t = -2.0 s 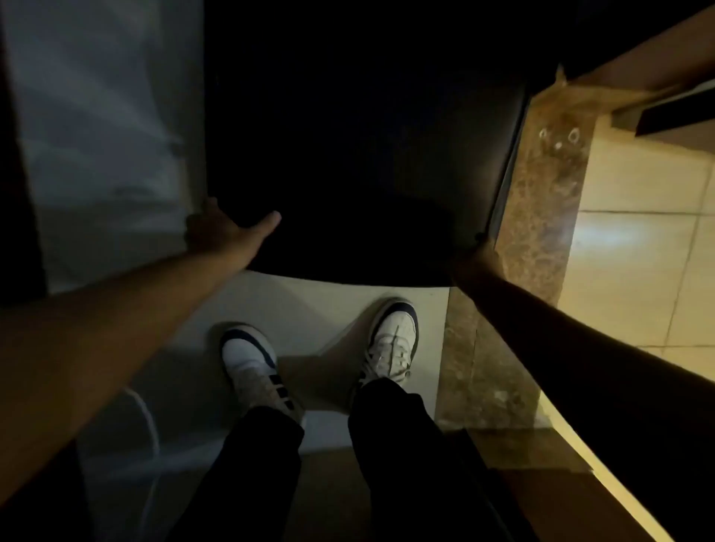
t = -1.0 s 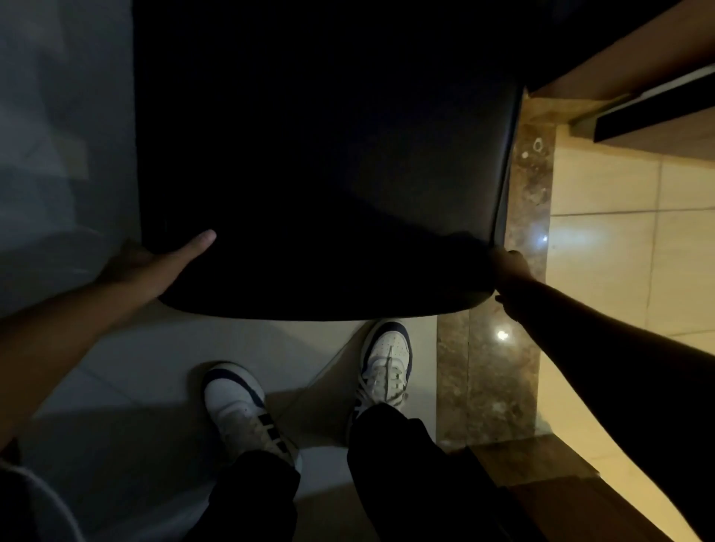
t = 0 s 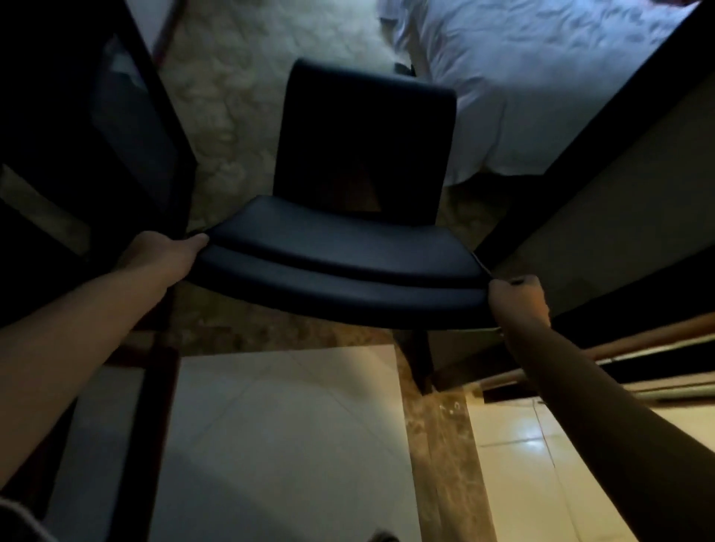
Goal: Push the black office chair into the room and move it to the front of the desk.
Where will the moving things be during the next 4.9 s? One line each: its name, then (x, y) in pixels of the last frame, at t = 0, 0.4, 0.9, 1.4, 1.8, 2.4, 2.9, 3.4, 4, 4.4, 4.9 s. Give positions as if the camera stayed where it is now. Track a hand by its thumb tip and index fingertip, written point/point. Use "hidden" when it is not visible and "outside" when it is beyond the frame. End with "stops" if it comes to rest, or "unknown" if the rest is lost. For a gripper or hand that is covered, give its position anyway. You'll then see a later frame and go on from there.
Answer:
black office chair: (352, 224) (376, 81) outside outside outside outside outside outside outside outside outside
left hand: (206, 236)/(174, 256) (227, 57)/(248, 71) outside outside outside outside outside outside outside outside outside
right hand: (494, 286)/(508, 283) (510, 94)/(502, 114) outside outside outside outside outside outside outside outside outside

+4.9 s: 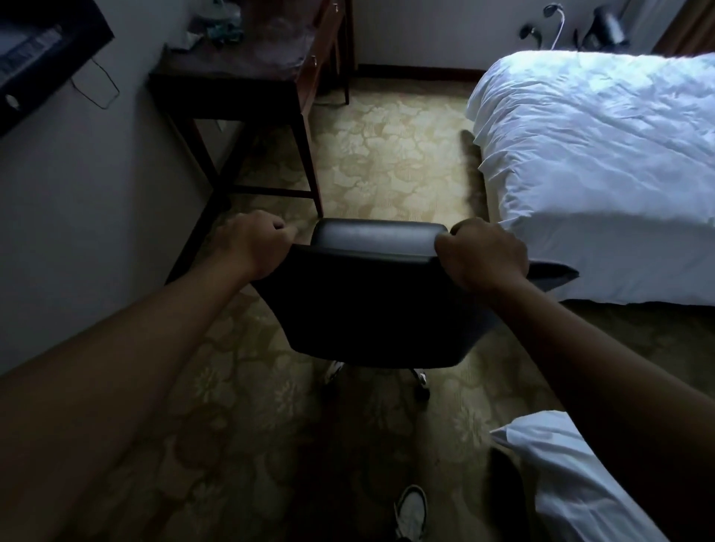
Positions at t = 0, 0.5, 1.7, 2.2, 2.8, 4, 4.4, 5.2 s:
black office chair: (378, 302) (390, 181) (417, 42) (429, 28) (432, 2) outside outside outside
left hand: (293, 228)/(285, 249) (300, 143)/(294, 165) (350, 37)/(345, 59) (401, 21)/(392, 44) outside/(429, 13) outside outside outside
right hand: (446, 237)/(455, 254) (428, 141)/(435, 159) (435, 22)/(441, 35) outside/(467, 5) outside outside outside outside

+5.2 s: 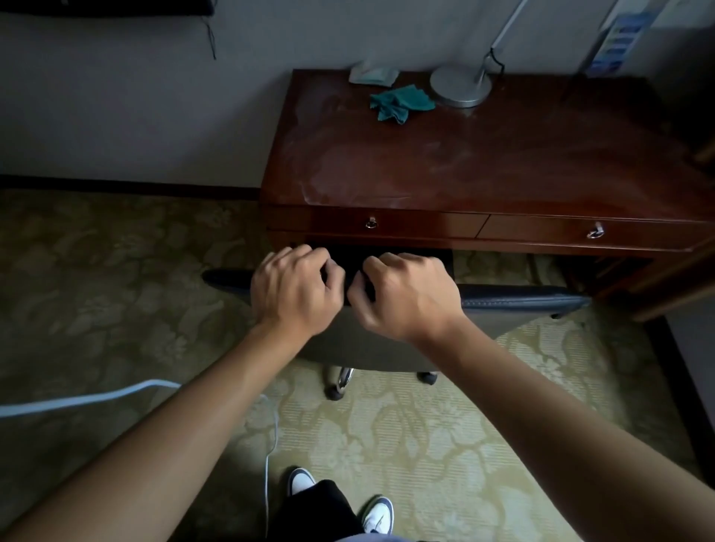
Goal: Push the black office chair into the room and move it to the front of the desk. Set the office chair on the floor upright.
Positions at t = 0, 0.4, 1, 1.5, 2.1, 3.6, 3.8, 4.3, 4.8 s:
black office chair: (374, 313) (381, 247) (339, 169) (344, 193) (555, 255) hidden hidden hidden hidden
left hand: (328, 262)/(319, 280) (314, 183)/(307, 200) (329, 137)/(322, 156) (360, 152)/(359, 157) outside outside outside outside outside
right hand: (361, 272)/(382, 290) (345, 201)/(359, 210) (357, 134)/(370, 144) (400, 171)/(398, 175) outside outside outside outside outside

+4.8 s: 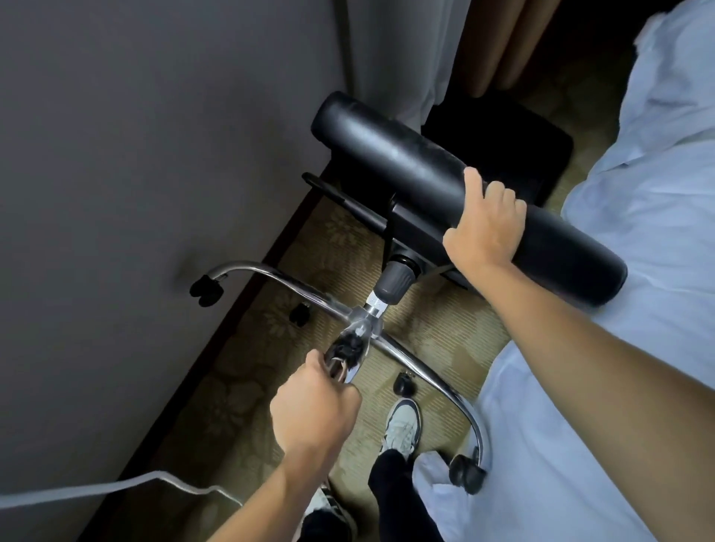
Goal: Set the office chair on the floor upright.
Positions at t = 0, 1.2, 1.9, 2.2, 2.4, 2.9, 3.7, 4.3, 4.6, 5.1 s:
black office chair with worn seat: (430, 229) (334, 376) (294, 450) (279, 469) (271, 479) (241, 515) (289, 509) (289, 509) (278, 515) (279, 506)
left hand: (335, 394)/(331, 385) outside outside/(177, 477) outside/(168, 507) outside/(153, 524) outside outside unknown
right hand: (463, 234)/(475, 176) (316, 480)/(324, 428) outside outside outside outside outside unknown

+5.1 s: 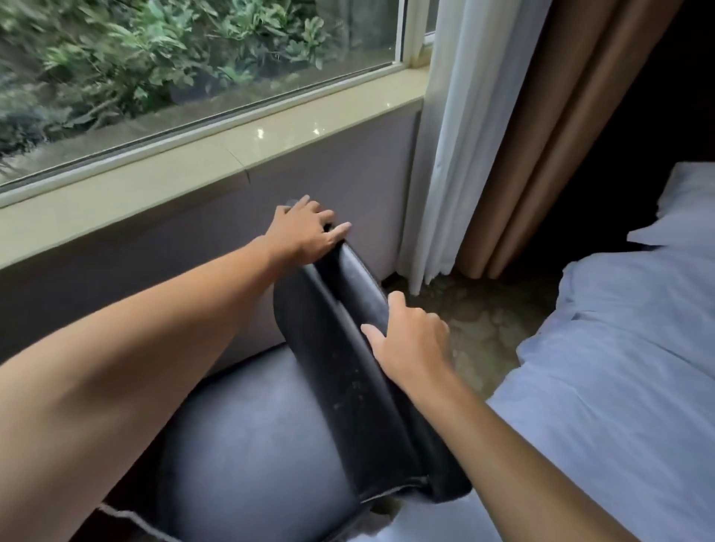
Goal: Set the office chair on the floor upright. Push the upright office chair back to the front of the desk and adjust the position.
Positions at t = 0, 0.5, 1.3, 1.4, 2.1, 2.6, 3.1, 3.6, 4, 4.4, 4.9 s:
black office chair with worn seat: (318, 402) (307, 431) (242, 532) (245, 523) outside outside outside outside outside outside outside
left hand: (344, 222)/(330, 229) (314, 254)/(300, 264) (152, 399)/(140, 377) (166, 418)/(130, 372) (18, 525)/outside outside outside outside outside outside outside
right hand: (363, 317)/(393, 312) (343, 370)/(369, 370) outside/(187, 453) outside/(193, 461) outside outside outside outside outside outside outside

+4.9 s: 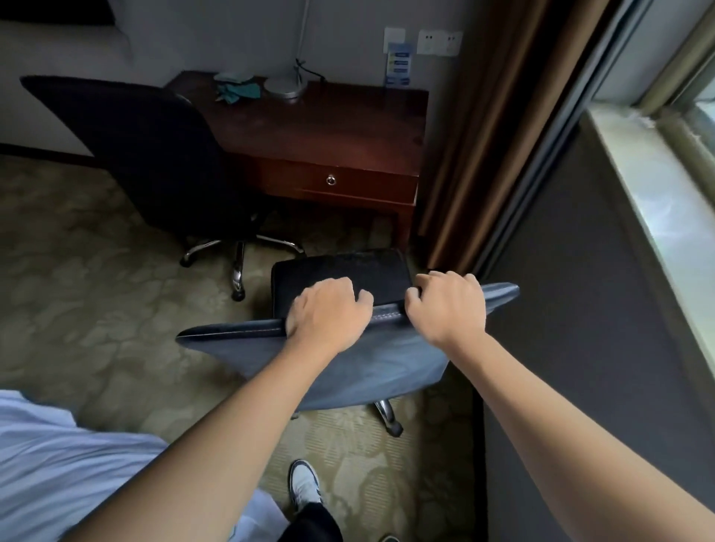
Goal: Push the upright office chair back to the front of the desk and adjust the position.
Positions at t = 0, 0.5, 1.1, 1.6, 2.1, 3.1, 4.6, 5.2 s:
black office chair with worn seat: (352, 341) (353, 278) (320, 235) (267, 194) (251, 204) (262, 181) (261, 130) (274, 122)
left hand: (361, 290)/(344, 314) (368, 230)/(356, 252) (301, 191)/(292, 207) (269, 156)/(259, 167) (259, 163)/(249, 177) (235, 169)/(237, 158) (233, 110)/(231, 108) (255, 107)/(249, 103)
right hand: (418, 286)/(426, 306) (417, 224)/(422, 242) (358, 193)/(362, 210) (314, 158)/(316, 173) (293, 172)/(297, 185) (327, 137)/(327, 147) (308, 92)/(305, 100) (328, 84)/(324, 89)

